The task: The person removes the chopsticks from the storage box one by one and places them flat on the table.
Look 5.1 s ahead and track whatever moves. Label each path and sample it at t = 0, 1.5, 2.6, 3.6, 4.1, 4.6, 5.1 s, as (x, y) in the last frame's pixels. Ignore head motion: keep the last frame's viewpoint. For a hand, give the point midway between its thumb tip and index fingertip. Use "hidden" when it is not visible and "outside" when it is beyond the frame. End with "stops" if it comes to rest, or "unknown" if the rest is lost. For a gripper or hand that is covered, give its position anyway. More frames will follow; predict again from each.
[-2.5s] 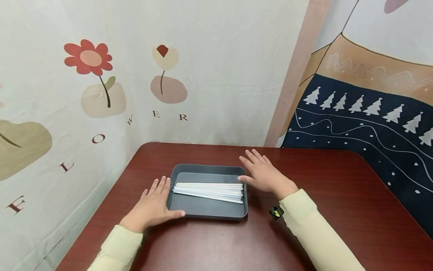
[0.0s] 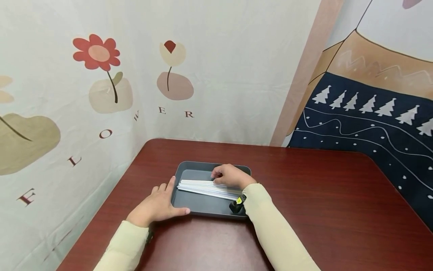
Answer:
pink chopstick: hidden (214, 181) (215, 180) (215, 180) (215, 176) (217, 168) (244, 171)
right hand: (206, 182) (206, 181) (207, 181) (205, 182) (203, 178) (209, 171) (236, 173)

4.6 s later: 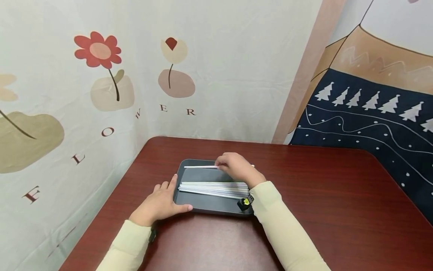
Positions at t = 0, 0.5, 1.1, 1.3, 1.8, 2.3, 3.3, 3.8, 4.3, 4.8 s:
pink chopstick: (219, 166) (246, 169) (280, 171) (288, 171) (296, 172) stops
right hand: (211, 168) (238, 171) (271, 172) (279, 173) (286, 173) (286, 174) (283, 172) (268, 165) (242, 162) (218, 166)

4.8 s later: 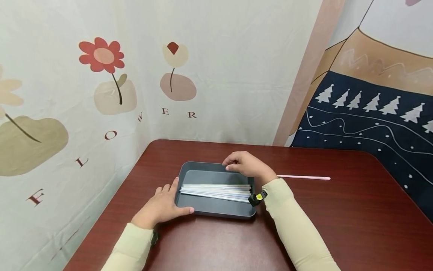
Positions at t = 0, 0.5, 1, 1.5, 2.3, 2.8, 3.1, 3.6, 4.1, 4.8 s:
pale green chopstick: hidden hidden hidden (216, 185) (217, 182) (217, 181) (216, 179) (220, 174) (236, 171) (274, 170)
right hand: (219, 168) (209, 176) (208, 184) (209, 184) (210, 183) (210, 182) (209, 180) (214, 176) (230, 173) (267, 171)

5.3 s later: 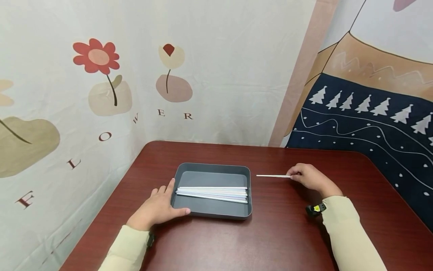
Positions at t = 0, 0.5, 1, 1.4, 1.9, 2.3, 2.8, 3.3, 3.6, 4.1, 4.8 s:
right hand: (284, 178) (287, 181) (287, 182) (287, 182) (287, 181) (277, 174) (246, 168) (220, 172) (211, 177) (205, 185) (204, 188)

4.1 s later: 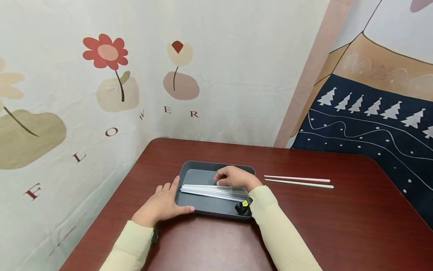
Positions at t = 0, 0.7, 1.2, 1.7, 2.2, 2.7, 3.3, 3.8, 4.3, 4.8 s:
pink chopstick: hidden (216, 186) (218, 185) (217, 184) (217, 183) (217, 178) (221, 176) (234, 173) (258, 173) (286, 178)
right hand: (210, 184) (209, 187) (209, 185) (209, 186) (210, 185) (209, 180) (213, 177) (227, 174) (250, 173) (277, 179)

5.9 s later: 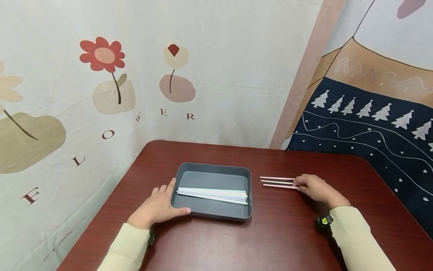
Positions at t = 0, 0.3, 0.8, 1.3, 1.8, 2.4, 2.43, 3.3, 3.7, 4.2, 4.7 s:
right hand: (290, 189) (289, 189) (289, 190) (289, 190) (274, 180) (238, 175) (236, 175) (207, 185) stops

